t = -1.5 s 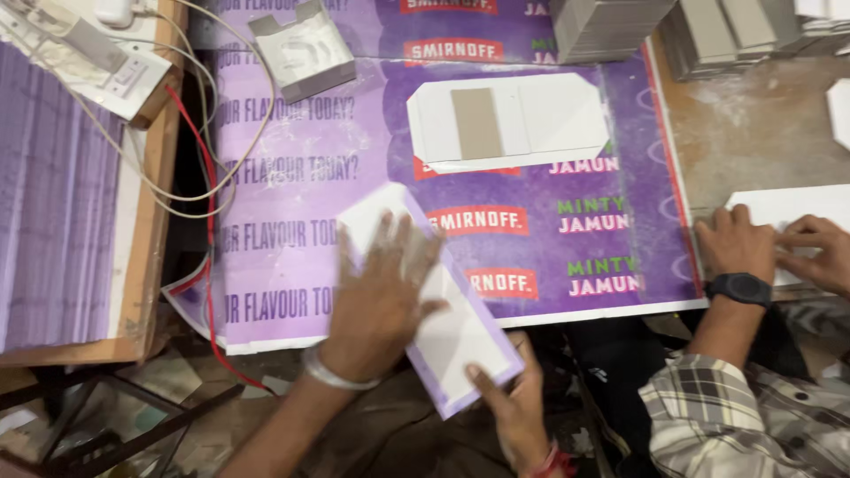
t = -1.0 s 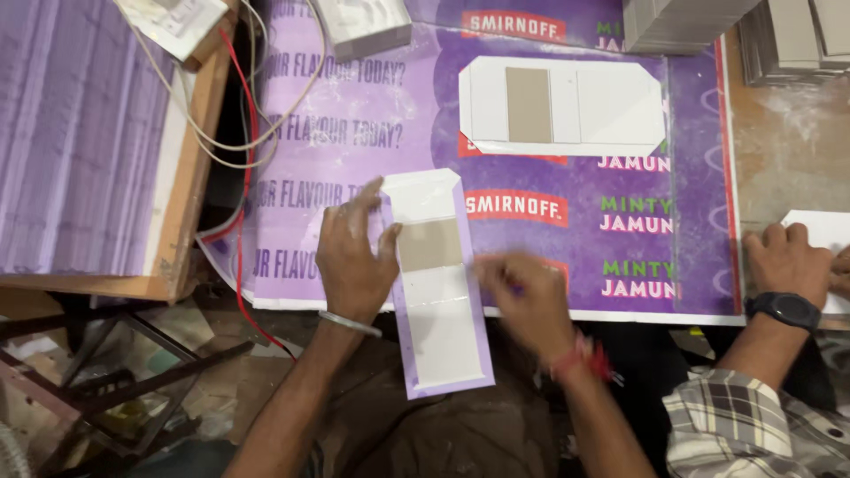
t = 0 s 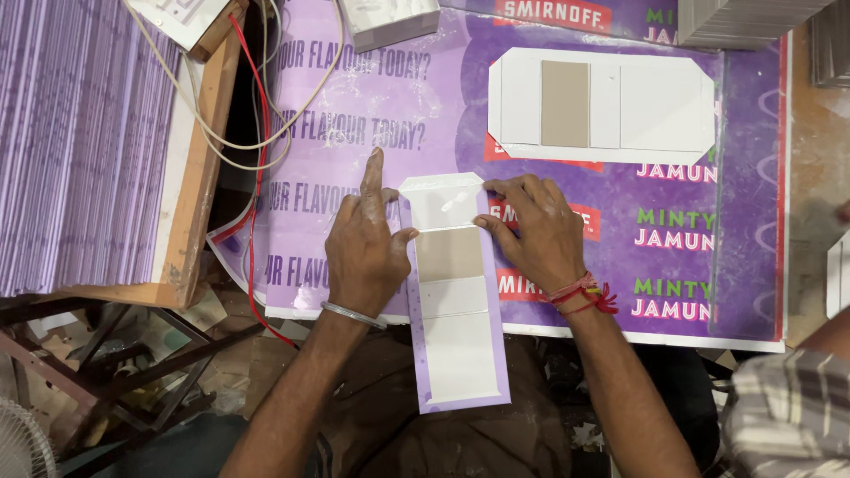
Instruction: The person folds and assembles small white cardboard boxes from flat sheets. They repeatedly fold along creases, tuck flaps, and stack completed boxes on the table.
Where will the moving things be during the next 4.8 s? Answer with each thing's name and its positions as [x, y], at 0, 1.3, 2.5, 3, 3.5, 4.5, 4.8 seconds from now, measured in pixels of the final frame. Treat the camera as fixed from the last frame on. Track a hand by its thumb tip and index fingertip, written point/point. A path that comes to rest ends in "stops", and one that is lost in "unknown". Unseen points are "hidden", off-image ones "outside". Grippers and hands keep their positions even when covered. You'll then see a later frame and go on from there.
purple and white cardboard box cover: [454, 292] [442, 305] [453, 325] [461, 326] [467, 282] outside outside
left hand: [416, 232]/[372, 148] [404, 236]/[411, 194] [428, 266]/[389, 197] [440, 278]/[392, 223] [437, 261]/[432, 242] [496, 214]/[469, 170] [491, 218]/[466, 177]
right hand: [478, 219]/[490, 188] [463, 234]/[471, 196] [475, 236]/[468, 212] [471, 242]/[474, 205] [489, 254]/[531, 198] outside outside

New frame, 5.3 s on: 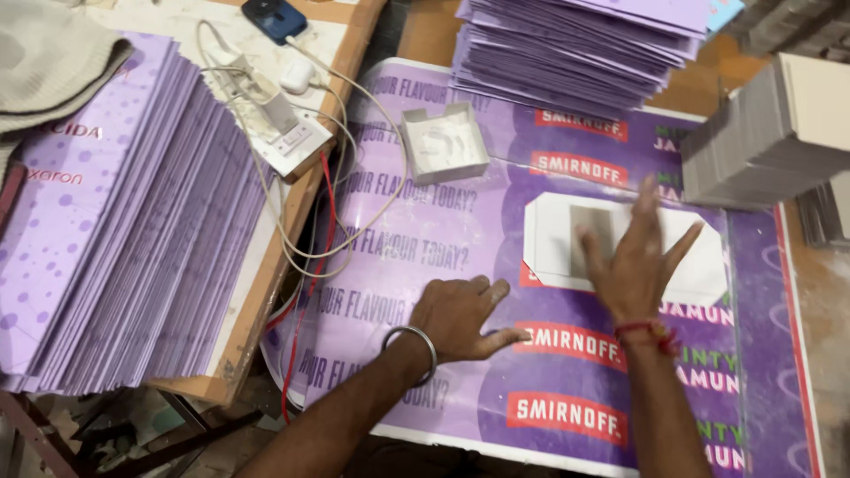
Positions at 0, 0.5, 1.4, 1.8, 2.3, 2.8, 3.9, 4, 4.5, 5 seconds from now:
purple and white cardboard box cover: [622, 248] [572, 393] [542, 427] [501, 404] [506, 393] [512, 397] [519, 414] [513, 410] [510, 394] [518, 392]
left hand: [523, 340]/[497, 294] [525, 327]/[499, 296] [469, 422]/[469, 330] [437, 382]/[441, 346] [447, 364]/[452, 337] [512, 438]/[459, 355] [571, 465]/[532, 377] outside/[540, 387] outside outside
right hand: [580, 228]/[644, 186] outside/[546, 407] outside/[517, 455] [541, 435]/[532, 372] [547, 392]/[549, 356] [569, 387]/[549, 366] [537, 423]/[551, 367] [535, 423]/[549, 358] [544, 404]/[554, 365] [552, 409]/[573, 377]

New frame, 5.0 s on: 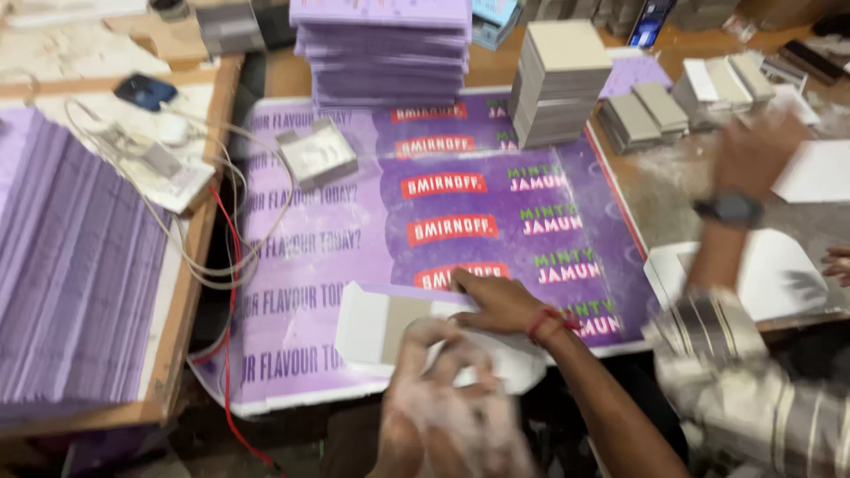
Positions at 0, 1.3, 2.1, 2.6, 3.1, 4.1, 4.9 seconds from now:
purple and white cardboard box cover: [438, 335] [428, 352] [431, 345] [437, 351] [411, 338] [409, 331] [409, 331]
left hand: [375, 444]/[454, 365] [396, 343]/[391, 312] [458, 369]/[408, 322] [429, 369]/[379, 329] [402, 348]/[390, 303] [371, 283]/[377, 206] [367, 272]/[383, 207]
right hand: [453, 328]/[467, 300] [458, 342]/[435, 291] [466, 344]/[448, 304] [464, 346]/[450, 300] [431, 332]/[438, 327] [429, 277]/[433, 245] [430, 275]/[442, 253]

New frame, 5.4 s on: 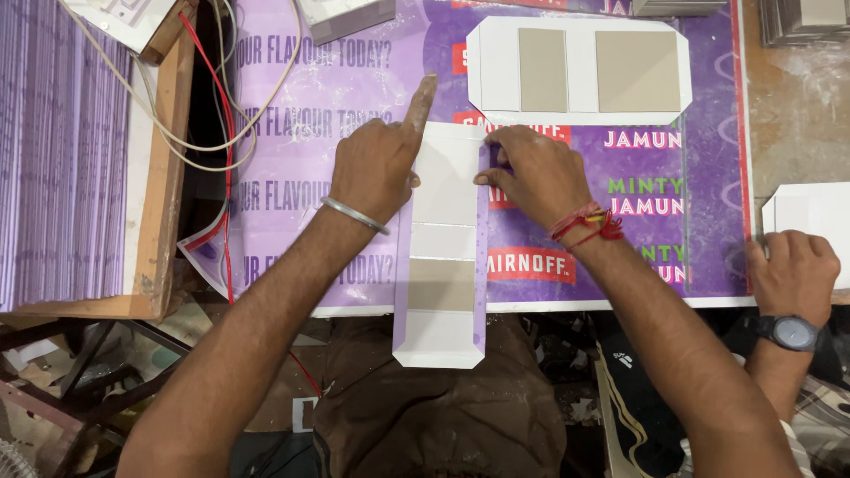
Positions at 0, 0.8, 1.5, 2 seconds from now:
purple and white cardboard box cover: [442, 244] [453, 262] [446, 280] [447, 287]
left hand: [408, 175]/[427, 74] [411, 180]/[422, 111] [414, 203]/[404, 154] [412, 204]/[418, 182]
right hand: [476, 181]/[491, 142] [480, 196]/[493, 153] [480, 217]/[496, 144] [466, 202]/[467, 180]

